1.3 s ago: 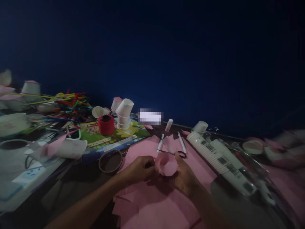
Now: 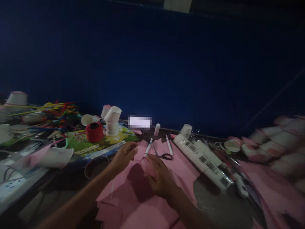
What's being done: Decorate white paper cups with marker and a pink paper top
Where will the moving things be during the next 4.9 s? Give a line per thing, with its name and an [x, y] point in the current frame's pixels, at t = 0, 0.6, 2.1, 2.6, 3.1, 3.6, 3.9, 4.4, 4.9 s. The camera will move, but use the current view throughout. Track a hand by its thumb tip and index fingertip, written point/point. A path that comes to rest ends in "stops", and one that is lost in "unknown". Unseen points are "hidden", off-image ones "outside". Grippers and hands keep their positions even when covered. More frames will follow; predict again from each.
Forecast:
pink paper circle: [148, 167] [161, 143] stops
white paper cup: [186, 130] [186, 130] [182, 127] [144, 158] [129, 148] [132, 152] [135, 160] [127, 168] [120, 166]
white marker with pink tip: [169, 145] [169, 145] [169, 145] [169, 145] [169, 145] [168, 141] [172, 139] [168, 157] [161, 170]
left hand: [137, 149]/[138, 147] [142, 160]/[144, 164] [141, 161]/[142, 166] [143, 164]/[144, 148] [130, 145]/[135, 144] [134, 149]/[136, 147] [140, 162]/[139, 143] [130, 150]/[135, 157] [141, 167]/[147, 163]
right hand: [149, 173]/[147, 156] [160, 146]/[163, 136] [185, 120]/[188, 116] [149, 152]/[150, 147] [167, 153]/[166, 151] [168, 144]/[169, 144] [171, 139]/[172, 131] [168, 154]/[163, 151] [155, 170]/[151, 167]

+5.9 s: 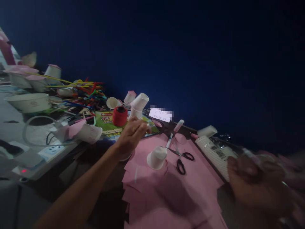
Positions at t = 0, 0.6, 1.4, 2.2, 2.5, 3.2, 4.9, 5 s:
white paper cup: [157, 158] [158, 159] [169, 150] stops
white marker with pink tip: [253, 157] [171, 169] [195, 143] [193, 161] [193, 160] [193, 159] hidden [194, 159]
left hand: [154, 128]/[158, 139] [151, 141]/[155, 144] [169, 149]/[168, 145] [167, 152]/[168, 143] stops
right hand: [256, 164]/[251, 165] [161, 166]/[169, 146] [199, 137]/[188, 130] [182, 152]/[177, 148] stops

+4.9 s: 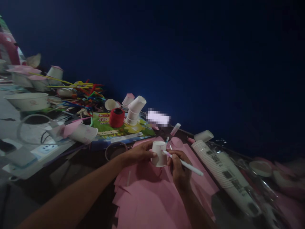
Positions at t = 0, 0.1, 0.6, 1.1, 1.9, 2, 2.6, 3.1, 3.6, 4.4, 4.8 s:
white marker with pink tip: hidden [185, 163] [184, 162] [186, 161] [180, 164] [179, 165] [182, 161] [183, 161] [182, 162] stops

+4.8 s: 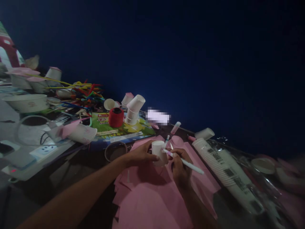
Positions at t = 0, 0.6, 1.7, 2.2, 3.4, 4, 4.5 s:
white paper cup: [160, 153] [160, 153] [159, 152] [159, 153] [159, 153] [159, 147] [158, 147]
left hand: [160, 160]/[162, 145] [159, 161]/[162, 145] [158, 159]/[162, 141] [158, 159]/[162, 141] [158, 161]/[162, 145] [157, 151]/[161, 141] [161, 155]/[161, 141]

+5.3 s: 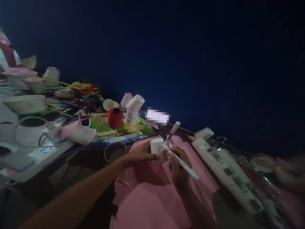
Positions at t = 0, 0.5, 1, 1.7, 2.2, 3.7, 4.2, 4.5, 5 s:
white marker with pink tip: [182, 163] [181, 162] [181, 162] [184, 161] [183, 159] [177, 162] [176, 166] [173, 166] [176, 164]
left hand: [162, 158]/[162, 147] [162, 158]/[162, 147] [162, 158]/[162, 148] [162, 159]/[162, 147] [161, 160]/[162, 147] [159, 153]/[160, 141] stops
right hand: [172, 154]/[170, 151] [172, 154]/[169, 151] [171, 154]/[169, 152] [175, 153]/[171, 152] [174, 151]/[171, 150] [170, 153]/[166, 146] [167, 157]/[164, 152] [165, 158]/[162, 153] [167, 155]/[165, 151]

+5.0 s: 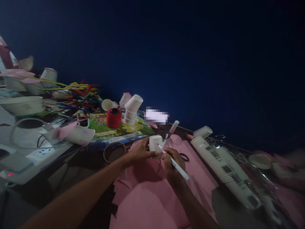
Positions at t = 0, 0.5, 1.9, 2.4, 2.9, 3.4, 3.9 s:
left hand: [159, 154]/[157, 140] [159, 155]/[159, 140] [159, 153]/[158, 139] [157, 148]/[158, 136] [156, 147]/[158, 140] stops
right hand: [166, 154]/[163, 150] [168, 153]/[166, 149] [169, 151]/[168, 143] [173, 151]/[175, 140] [170, 156]/[169, 143] [171, 155]/[167, 152] [168, 155]/[165, 152]

